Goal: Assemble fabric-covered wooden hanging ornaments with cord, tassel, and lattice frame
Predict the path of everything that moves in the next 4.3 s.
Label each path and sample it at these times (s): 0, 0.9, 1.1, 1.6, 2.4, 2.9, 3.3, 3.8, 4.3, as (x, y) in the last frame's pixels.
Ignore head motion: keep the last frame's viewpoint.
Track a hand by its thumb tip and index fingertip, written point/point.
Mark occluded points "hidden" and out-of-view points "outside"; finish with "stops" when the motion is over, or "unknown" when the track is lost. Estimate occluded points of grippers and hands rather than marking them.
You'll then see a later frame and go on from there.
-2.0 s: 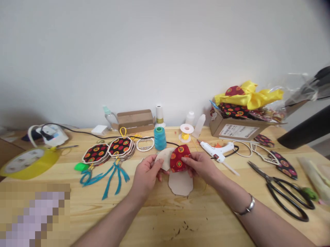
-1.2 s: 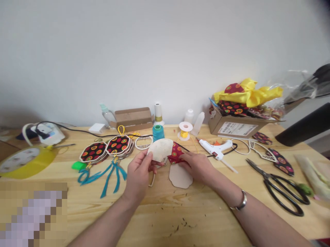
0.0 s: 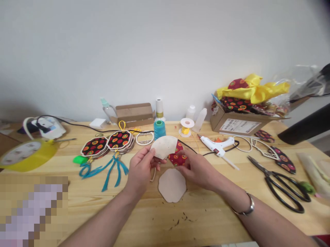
fan-shaped wooden panel: (164, 146) (174, 159) (182, 144) (184, 147) (176, 179) (176, 177) (175, 173) (176, 172) (177, 175)
octagonal wooden panel: (172, 185) (172, 185) (172, 185) (180, 180) (175, 180) (176, 177) (175, 173) (175, 171) (177, 174)
thin yellow cord: hidden hidden hidden hidden hidden hidden hidden (200, 154) (202, 161)
left hand: (158, 149)/(160, 147) (166, 152)/(168, 160) (176, 165)/(164, 176) (176, 194)/(174, 184) (150, 158)/(155, 154) (172, 193)/(170, 154) (170, 181)/(172, 152) (164, 179)/(171, 153) (167, 171)/(170, 152)
right hand: (179, 165)/(177, 154) (179, 168)/(173, 148) (182, 155)/(183, 134) (186, 157)/(183, 137) (187, 191)/(171, 168) (184, 191)/(172, 161) (184, 187)/(173, 159) (199, 134)/(197, 138) (198, 122)/(201, 115)

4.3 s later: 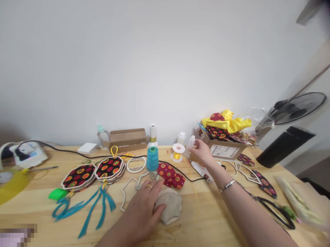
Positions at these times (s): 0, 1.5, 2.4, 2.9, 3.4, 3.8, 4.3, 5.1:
translucent squeeze glue bottle: (190, 146) (178, 184) (186, 180) (185, 182) (183, 184) (185, 182) (186, 179) (185, 182)
left hand: (159, 203)/(163, 180) (172, 207)/(174, 204) (158, 199)/(159, 203) (159, 203)/(159, 205) stops
right hand: (189, 147)/(191, 141) (180, 200)/(170, 198) (181, 186)/(184, 182) (177, 189)/(180, 186) (176, 192)/(178, 189) (177, 190)/(179, 186) (179, 187)/(182, 181) (177, 189)/(179, 186)

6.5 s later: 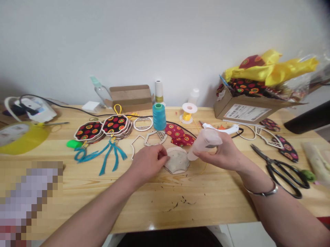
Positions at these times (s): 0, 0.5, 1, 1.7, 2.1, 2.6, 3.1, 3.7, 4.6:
translucent squeeze glue bottle: (204, 143) (205, 141) (188, 150) (186, 151) (192, 146) (186, 152) (187, 151) (195, 147) (197, 153)
left hand: (167, 156)/(165, 158) (167, 156)/(165, 158) (155, 154)/(157, 158) (157, 158)/(159, 163) (158, 159)/(159, 165) (159, 159)/(157, 168) stops
right hand: (196, 151)/(199, 149) (197, 149)/(200, 145) (178, 160)/(184, 155) (175, 161)/(183, 157) (180, 155)/(185, 150) (176, 163)/(183, 156) (176, 161)/(183, 153) (185, 156)/(187, 149) (187, 166)/(190, 158)

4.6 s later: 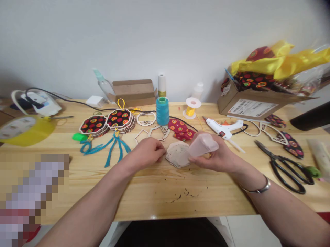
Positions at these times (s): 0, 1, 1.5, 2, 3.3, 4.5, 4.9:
red patterned fan-shaped fabric piece: (183, 132) (183, 132) (183, 132) (183, 129) (182, 131) (183, 137) (188, 142)
translucent squeeze glue bottle: (201, 146) (206, 136) (219, 122) (226, 111) (204, 114) stops
left hand: (164, 152)/(160, 161) (164, 146)/(164, 152) (170, 141)/(178, 139) (168, 144)/(180, 139) (166, 139)/(180, 131) (174, 138)/(176, 133) (182, 147)/(179, 134)
right hand: (191, 159)/(193, 151) (194, 146)/(199, 141) (215, 127)/(211, 122) (223, 125)/(221, 106) (198, 119)/(204, 124) (190, 134)/(185, 133) (188, 135)/(185, 137)

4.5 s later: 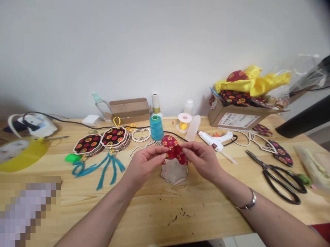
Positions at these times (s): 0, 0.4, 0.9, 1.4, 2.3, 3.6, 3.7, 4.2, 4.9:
red patterned fan-shaped fabric piece: (175, 154) (179, 159) (172, 165) (172, 167) (170, 165) (175, 161) (171, 165) (174, 171) (175, 159)
left hand: (167, 155)/(170, 150) (175, 163)/(173, 150) (169, 158)/(171, 158) (171, 162)/(171, 161) (168, 162)/(167, 162) (170, 162)/(172, 159) (167, 161)/(169, 165) (163, 170)/(170, 182) (170, 158)/(170, 160)
right hand: (183, 149)/(178, 148) (180, 152)/(178, 153) (185, 146)/(177, 149) (178, 166)/(175, 157) (211, 136)/(213, 149) (182, 160)/(185, 161) (184, 162)/(186, 164) (181, 159)/(176, 162) (185, 154)/(183, 154)

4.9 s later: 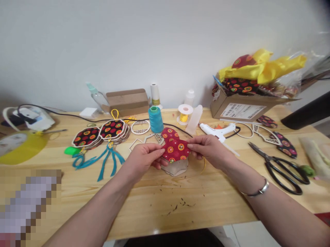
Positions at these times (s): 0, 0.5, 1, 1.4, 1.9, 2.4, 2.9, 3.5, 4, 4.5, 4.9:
red patterned fan-shaped fabric piece: (175, 151) (175, 157) (175, 161) stops
left hand: (170, 151)/(169, 153) (166, 158)/(164, 163) (166, 166)/(161, 169) (166, 166)/(161, 169) (165, 166)/(160, 170) (166, 167)/(160, 170) (168, 163)/(156, 170) (163, 157)/(169, 146) (162, 157)/(167, 143) (162, 157)/(168, 143) (165, 157)/(170, 144)
right hand: (185, 146)/(183, 146) (186, 150)/(187, 152) (186, 153)/(189, 157) (186, 152)/(188, 157) (185, 153)/(188, 157) (185, 153)/(188, 156) (184, 147)/(189, 151) (187, 155)/(183, 155) (186, 160)/(178, 165) stops

